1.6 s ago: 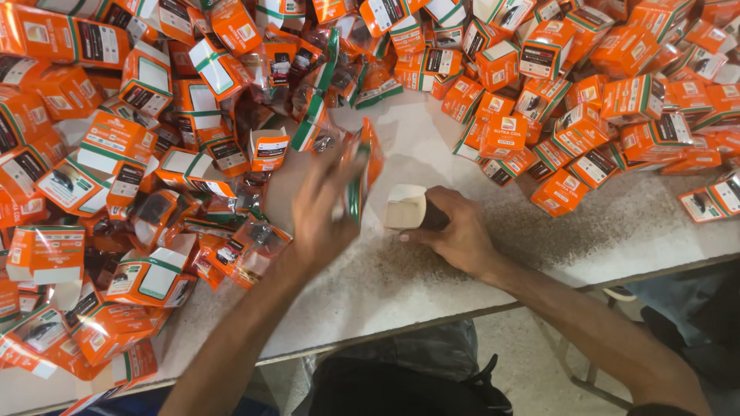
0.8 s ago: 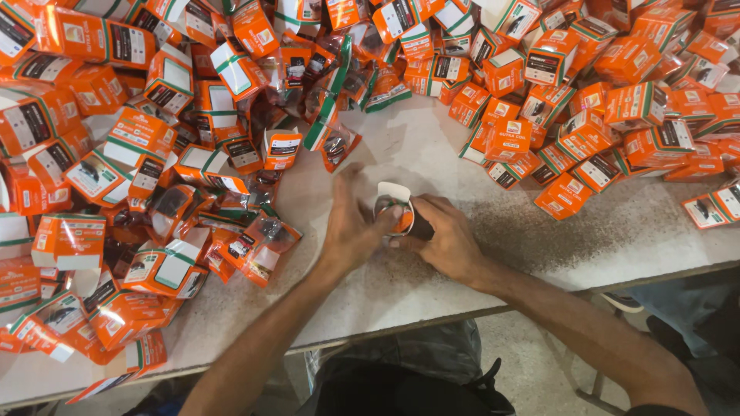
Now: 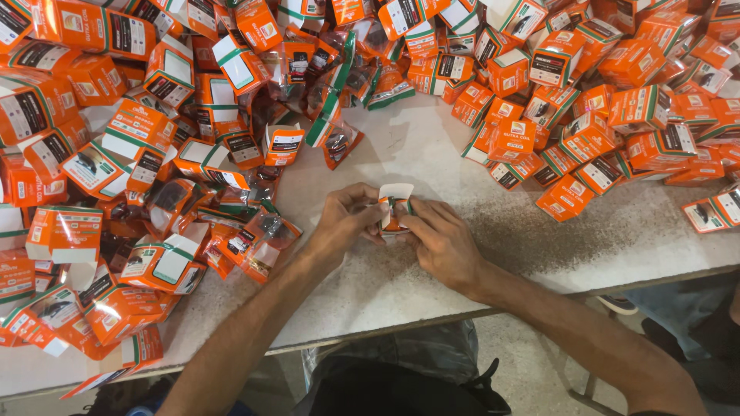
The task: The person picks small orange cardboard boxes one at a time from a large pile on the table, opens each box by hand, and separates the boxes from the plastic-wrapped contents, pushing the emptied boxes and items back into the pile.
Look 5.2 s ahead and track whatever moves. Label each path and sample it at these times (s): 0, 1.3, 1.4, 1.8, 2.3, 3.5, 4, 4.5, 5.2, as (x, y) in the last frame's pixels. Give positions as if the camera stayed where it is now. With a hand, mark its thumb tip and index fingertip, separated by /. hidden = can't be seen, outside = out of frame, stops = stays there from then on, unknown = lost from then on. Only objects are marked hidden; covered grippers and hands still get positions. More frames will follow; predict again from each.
small orange cardboard box: (395, 213) (378, 248) (418, 212) (471, 154) stops
small orange cardboard box: (283, 143) (283, 143) (283, 143) (374, 218) (376, 232) (385, 238) (383, 242) (377, 240) (384, 250)
orange and green plastic packet: (335, 134) (335, 134) (335, 134) (335, 134) (374, 174) (380, 247) (376, 249) (373, 251) hidden
left hand: (384, 207)/(388, 204) (357, 273)/(357, 259) (322, 227)/(311, 193) (365, 242)/(360, 224) (359, 189)/(363, 164) (386, 283)/(373, 260) (355, 255)/(343, 232) (359, 249)/(353, 237) (360, 271)/(365, 246)
right hand: (408, 238)/(402, 214) (396, 263)/(386, 235) (418, 224)/(430, 188) (366, 272)/(364, 216) (379, 272)/(380, 207) (383, 274)/(384, 237) (369, 287)/(380, 244) (371, 294)/(375, 243) (383, 285)/(386, 263)

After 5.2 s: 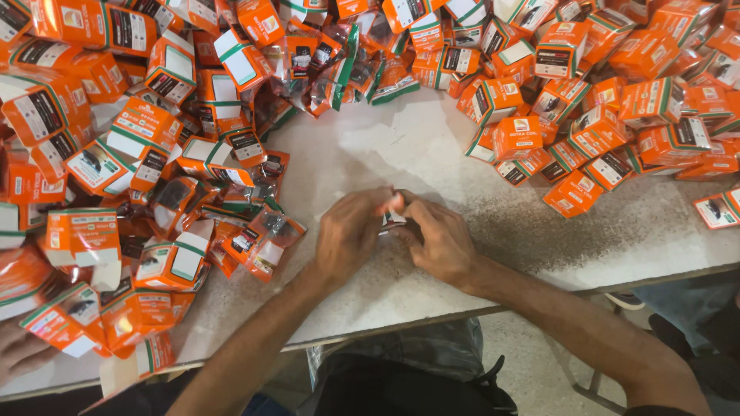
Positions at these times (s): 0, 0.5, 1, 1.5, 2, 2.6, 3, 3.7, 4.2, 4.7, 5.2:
small orange cardboard box: (393, 215) (390, 212) (477, 132) hidden hidden hidden hidden hidden hidden hidden hidden
small orange cardboard box: hidden hidden hidden hidden (290, 167) (290, 167) (290, 167) (290, 167) (290, 167) (340, 193) (371, 207)
orange and green plastic packet: hidden hidden hidden hidden (347, 223) (387, 203) (391, 206) (356, 206) (331, 224) (305, 244) (373, 213)
left hand: (381, 216)/(386, 191) (383, 239)/(385, 220) (278, 228)/(281, 175) (380, 239)/(363, 190) (338, 236)/(335, 216) (380, 207)/(375, 190) (381, 222)/(383, 192) (347, 210)/(341, 205) (330, 256)/(334, 222) (319, 254)/(292, 259) (368, 222)/(363, 206)
right hand: (400, 234)/(404, 210) (393, 235)/(406, 196) (456, 147)/(484, 105) (366, 237)/(375, 169) (395, 227)/(393, 173) (400, 228)/(389, 184) (397, 235)/(389, 178) (387, 237)/(388, 188) (379, 150)/(368, 122) (356, 222)/(353, 178) (375, 238)/(378, 195)

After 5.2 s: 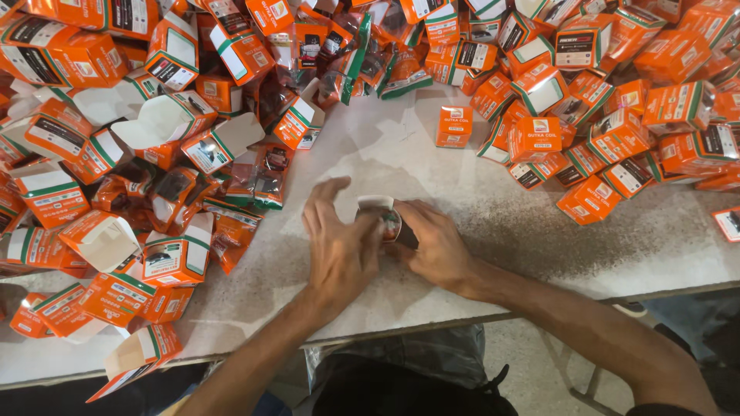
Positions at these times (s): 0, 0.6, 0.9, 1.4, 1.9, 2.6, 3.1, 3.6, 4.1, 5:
small orange cardboard box: (384, 220) (371, 225) (370, 225) (378, 227) (519, 99) hidden hidden hidden hidden hidden
small orange cardboard box: (299, 124) (299, 124) (299, 124) (299, 124) (291, 119) (382, 209) (387, 205) (379, 203) (376, 208) (384, 216)
orange and green plastic packet: (258, 177) (258, 177) (258, 177) (258, 177) (266, 172) (276, 165) (388, 212) (380, 206) (376, 210) hidden
left hand: (378, 232)/(374, 215) (351, 228)/(363, 218) (372, 219)/(373, 206) (378, 252)/(376, 236) (321, 163)/(298, 122) (287, 181)/(277, 160) (368, 229)/(383, 202) (371, 207)/(345, 176) (368, 199)/(367, 201) (368, 243)/(377, 235)
right hand: (384, 248)/(389, 203) (389, 250)/(380, 219) (386, 251)/(381, 228) (385, 248)/(400, 215) (463, 133)/(553, 85) (383, 233)/(391, 189) (399, 235)/(390, 194) (388, 234)/(397, 186) (391, 236)/(381, 209) (393, 240)/(394, 192)

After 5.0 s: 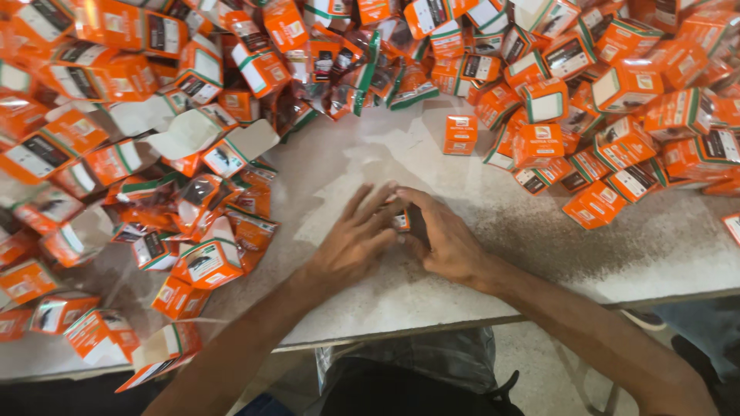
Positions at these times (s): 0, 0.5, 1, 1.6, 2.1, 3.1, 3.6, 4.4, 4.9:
small orange cardboard box: (399, 218) (383, 216) hidden hidden hidden hidden hidden hidden hidden
small orange cardboard box: (239, 149) (239, 149) (401, 155) (418, 193) (414, 210) (396, 208) (403, 209) hidden hidden
small orange cardboard box: hidden hidden hidden (281, 150) (281, 150) (281, 150) (281, 150) (297, 150) (407, 188)
orange and green plastic packet: hidden hidden hidden (374, 139) (407, 214) (396, 212) hidden hidden hidden
left hand: (384, 244)/(393, 236) (362, 214)/(353, 183) (406, 188)/(393, 167) (362, 149)/(367, 126) (398, 230)/(409, 207) (391, 201)/(389, 201) (396, 229)/(397, 209) (314, 159)/(319, 144) (388, 94)/(401, 74)
right hand: (408, 241)/(409, 195) (408, 240)/(404, 232) (403, 214)/(439, 138) (417, 223)/(424, 186) (404, 240)/(405, 195) (405, 237)/(402, 209) (402, 233)/(420, 202) (413, 189)/(448, 120) (409, 215)/(415, 173)

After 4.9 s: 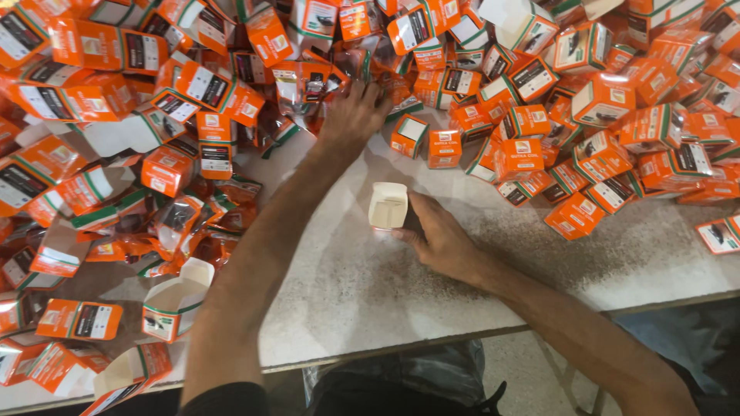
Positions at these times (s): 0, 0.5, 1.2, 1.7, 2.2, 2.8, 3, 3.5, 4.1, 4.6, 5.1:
small orange cardboard box: (391, 208) (394, 217) (382, 217) (380, 222) (386, 229) (416, 189) (582, 85) hidden hidden hidden hidden
small orange cardboard box: hidden hidden (393, 130) (393, 130) (393, 130) (393, 130) (402, 133) (408, 201) (406, 219) (395, 221) (391, 220)
orange and green plastic packet: (368, 79) (381, 235) (382, 220) (380, 225) hidden hidden hidden hidden hidden hidden hidden
orange and green plastic packet: hidden (340, 149) (340, 149) (340, 149) (340, 149) (340, 149) (344, 149) (353, 147) (368, 221) (396, 222) (389, 216)
left hand: (371, 111)/(384, 92) (378, 264)/(371, 258) (381, 214)/(374, 208) (369, 208)/(374, 217) (380, 248)/(383, 224) (378, 217)/(379, 192) (376, 142)/(392, 106) (392, 176)/(359, 136) (358, 224)/(362, 216) (391, 224)/(393, 212) (386, 219)/(388, 211)
right hand: (394, 232)/(400, 190) (399, 243)/(396, 201) (392, 244)/(397, 198) (396, 247)/(385, 218) (395, 246)/(399, 202) (423, 212)/(428, 185) (453, 158)/(507, 112) (397, 234)/(419, 169) (402, 246)/(404, 208) (400, 252)/(399, 211) (402, 248)/(398, 215)

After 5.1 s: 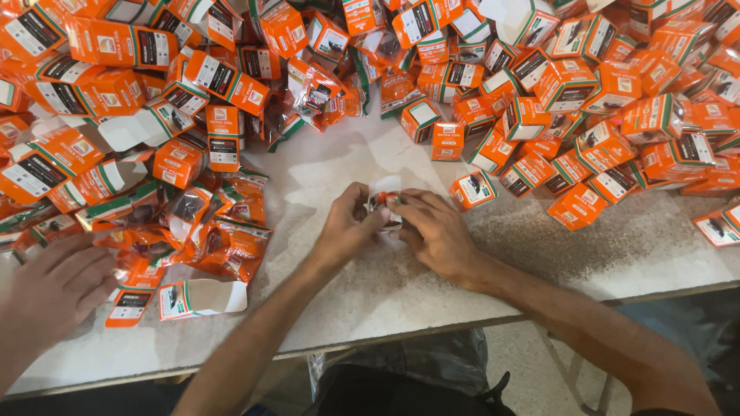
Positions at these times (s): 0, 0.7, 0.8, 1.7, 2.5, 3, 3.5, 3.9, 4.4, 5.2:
small orange cardboard box: (386, 208) (388, 218) (387, 215) (511, 59) hidden hidden hidden hidden hidden hidden
small orange cardboard box: (227, 83) (227, 83) (227, 83) (218, 75) (391, 191) (399, 207) (381, 201) (382, 201) (385, 210) (381, 210)
orange and green plastic packet: (314, 89) (314, 89) (314, 89) (314, 89) (322, 85) (392, 207) (382, 206) (379, 203) hidden hidden
left hand: (381, 208)/(383, 200) (384, 239)/(388, 209) (380, 235)/(385, 209) (261, 108)/(260, 65) (323, 97)/(318, 79) (374, 218)/(386, 197) (384, 201)/(374, 184) (369, 209)/(381, 199) (377, 205)/(382, 183) (371, 235)/(384, 215)
right hand: (397, 236)/(392, 203) (401, 237)/(409, 208) (397, 236)/(412, 210) (435, 149)/(497, 92) (390, 217)/(400, 174) (405, 226)/(392, 186) (391, 231)/(392, 187) (396, 228)/(387, 198) (395, 228)/(396, 199) (387, 234)/(384, 182)

